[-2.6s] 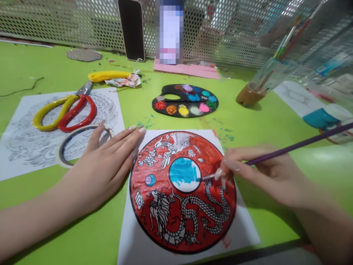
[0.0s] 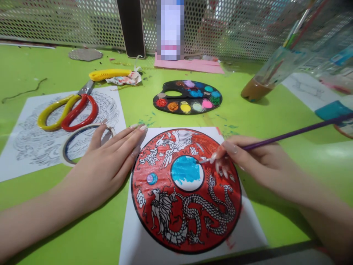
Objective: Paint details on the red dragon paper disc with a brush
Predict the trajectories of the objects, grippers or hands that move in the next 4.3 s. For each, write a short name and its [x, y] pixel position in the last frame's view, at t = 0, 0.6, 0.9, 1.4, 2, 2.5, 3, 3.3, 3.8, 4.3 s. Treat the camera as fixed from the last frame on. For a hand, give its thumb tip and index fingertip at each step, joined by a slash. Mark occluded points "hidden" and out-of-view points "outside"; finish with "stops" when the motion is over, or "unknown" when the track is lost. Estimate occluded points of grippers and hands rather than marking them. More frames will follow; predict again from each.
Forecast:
purple-handled paintbrush: [279, 138] [279, 135] [278, 134] [277, 135] [276, 139] [275, 142] [266, 148] [261, 148] [260, 145] [261, 141]
right hand: [223, 150]/[220, 165] [226, 149]/[221, 166] [225, 146]/[220, 165] [225, 145]/[219, 163] [226, 154]/[226, 174] [226, 156]/[225, 176] [225, 149]/[217, 161] [216, 151]/[209, 164] [218, 148]/[212, 163] [219, 145]/[213, 160]

